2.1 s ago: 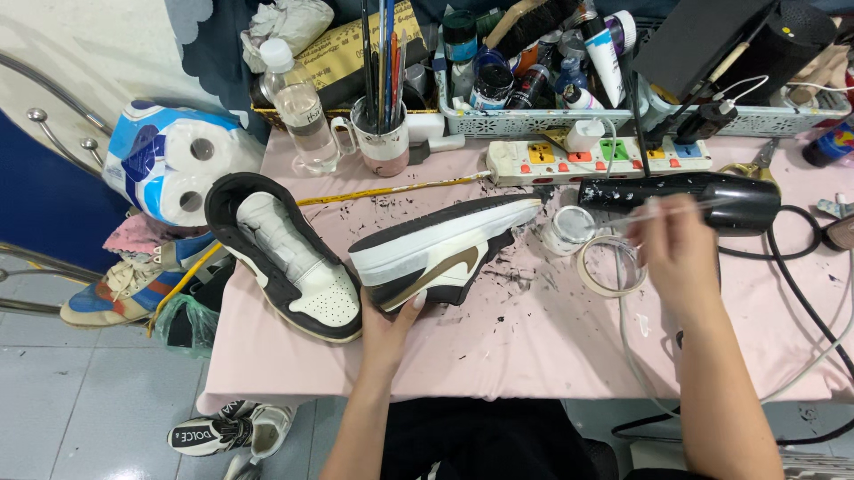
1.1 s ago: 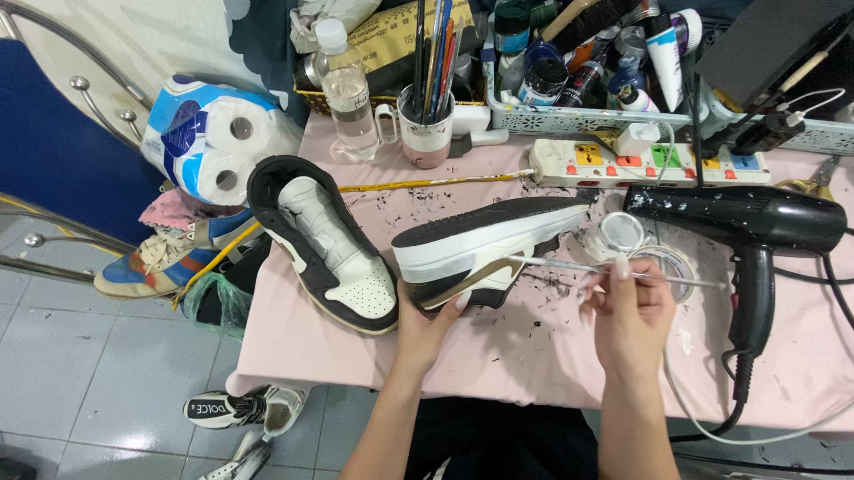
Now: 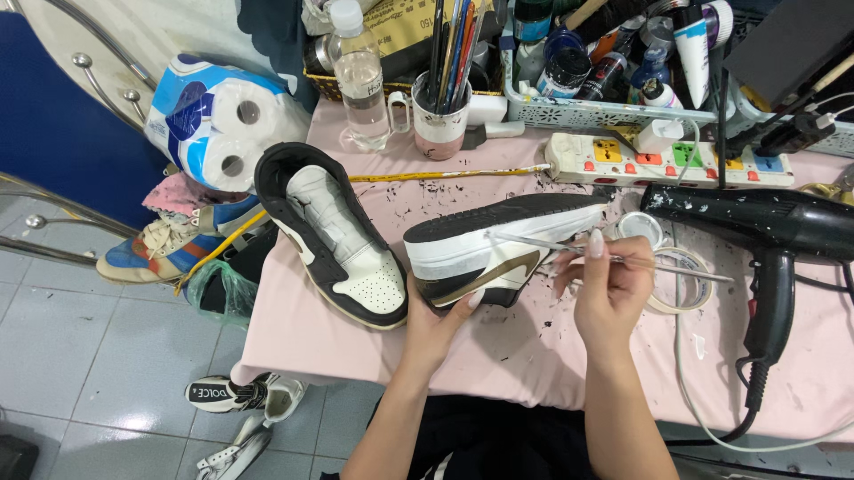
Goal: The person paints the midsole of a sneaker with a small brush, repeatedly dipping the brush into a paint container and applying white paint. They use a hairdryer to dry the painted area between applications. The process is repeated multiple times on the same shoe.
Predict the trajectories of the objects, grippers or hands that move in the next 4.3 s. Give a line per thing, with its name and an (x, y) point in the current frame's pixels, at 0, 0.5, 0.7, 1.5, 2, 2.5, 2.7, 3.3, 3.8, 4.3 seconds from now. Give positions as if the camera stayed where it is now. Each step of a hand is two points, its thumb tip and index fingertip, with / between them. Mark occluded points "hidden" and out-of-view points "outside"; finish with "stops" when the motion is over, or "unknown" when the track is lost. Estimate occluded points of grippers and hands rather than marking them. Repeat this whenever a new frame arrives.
thin silver paintbrush: (608, 257) (581, 274) (573, 272) (587, 270) (601, 269) (620, 267) (636, 266) (641, 268) (609, 311) (619, 287)
right hand: (595, 243)/(601, 250) (566, 260)/(573, 264) (556, 259)/(564, 263) (571, 255)/(579, 258) (587, 252)/(592, 259) (605, 250)/(611, 254) (621, 248)/(628, 254) (624, 247)/(629, 254) (580, 282)/(590, 283) (599, 264)/(603, 269)

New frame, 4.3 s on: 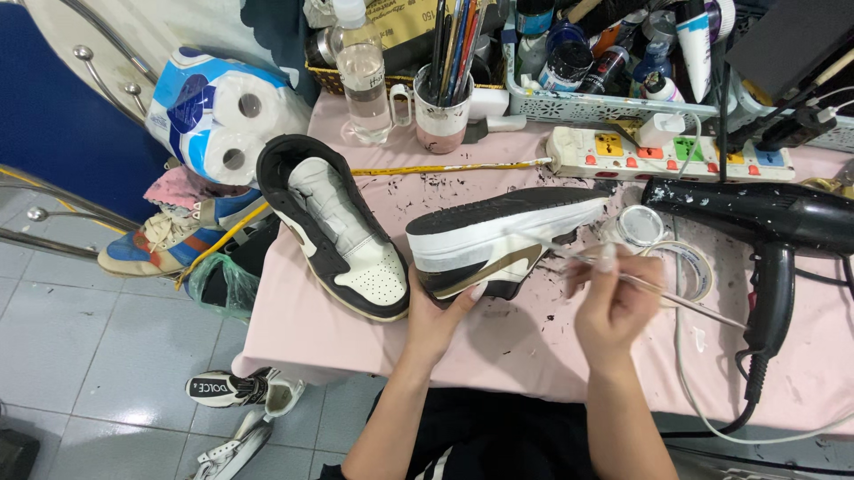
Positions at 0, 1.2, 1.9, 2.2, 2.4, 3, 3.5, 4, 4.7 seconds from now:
thin silver paintbrush: (624, 279) (589, 307) (564, 307) (557, 310) (545, 311) (617, 279) (643, 289) (608, 271) (552, 301)
right hand: (605, 256)/(609, 260) (557, 277)/(569, 279) (527, 279)/(536, 279) (519, 280)/(531, 281) (507, 284)/(519, 285) (595, 259)/(604, 265) (628, 264)/(637, 269) (594, 254)/(598, 261) (542, 291)/(546, 293)

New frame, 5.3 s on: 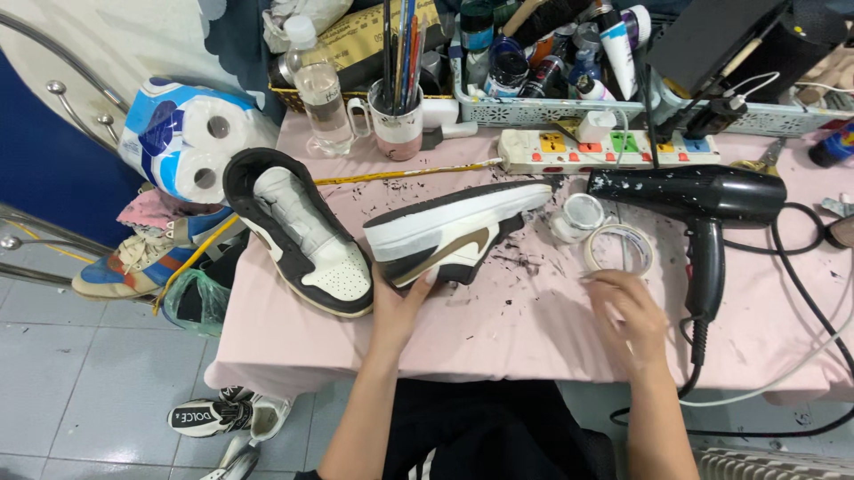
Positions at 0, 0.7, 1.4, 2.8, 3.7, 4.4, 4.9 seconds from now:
black and white sneaker with brown swoosh: (452, 233) (453, 233) (441, 242) (428, 250) (449, 236) (453, 234) (436, 252)
black hairdryer: (705, 199) (722, 198) (599, 175) (533, 194) (638, 182) (633, 177) (534, 192)
right hand: (592, 294)/(591, 286) (697, 255)/(707, 257) (605, 262)/(629, 235) (558, 270)/(579, 244) (640, 262)/(669, 237) (636, 259)/(666, 232) (566, 270)/(588, 236)

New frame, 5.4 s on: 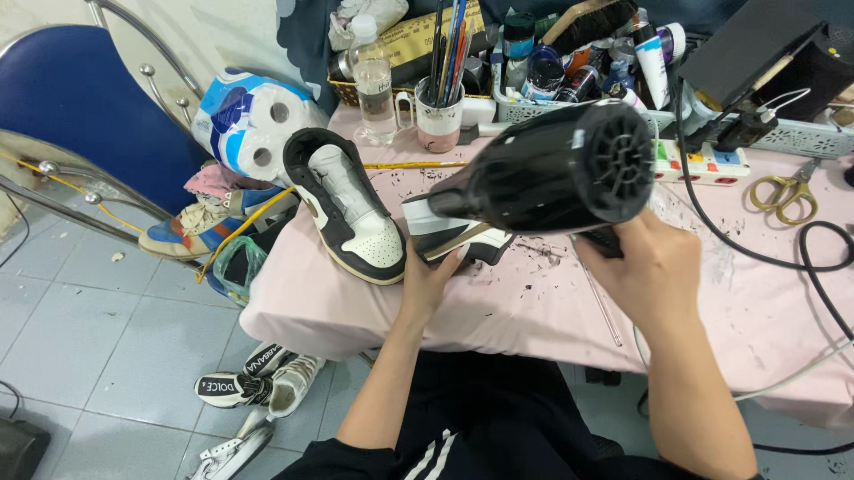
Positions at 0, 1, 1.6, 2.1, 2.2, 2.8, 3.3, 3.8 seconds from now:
black and white sneaker with brown swoosh: (463, 233) (478, 220) (481, 219) (483, 210) (482, 210) (495, 195) (498, 188) (512, 150)
black hairdryer: (556, 171) (651, 167) (754, 176) (716, 200) stops
left hand: (457, 250)/(433, 230) (456, 252)/(430, 232) (458, 250)/(431, 228) (444, 236)/(427, 225) (447, 233)/(427, 217) (478, 240)/(437, 182) (484, 237)/(449, 167) (493, 161)/(476, 101)
right hand: (580, 240)/(598, 202) (646, 237)/(676, 218) (723, 238)/(735, 248) (724, 239)/(760, 234) (748, 240)/(783, 230) (531, 237)/(551, 158) (529, 231)/(543, 169) (534, 225)/(550, 140)

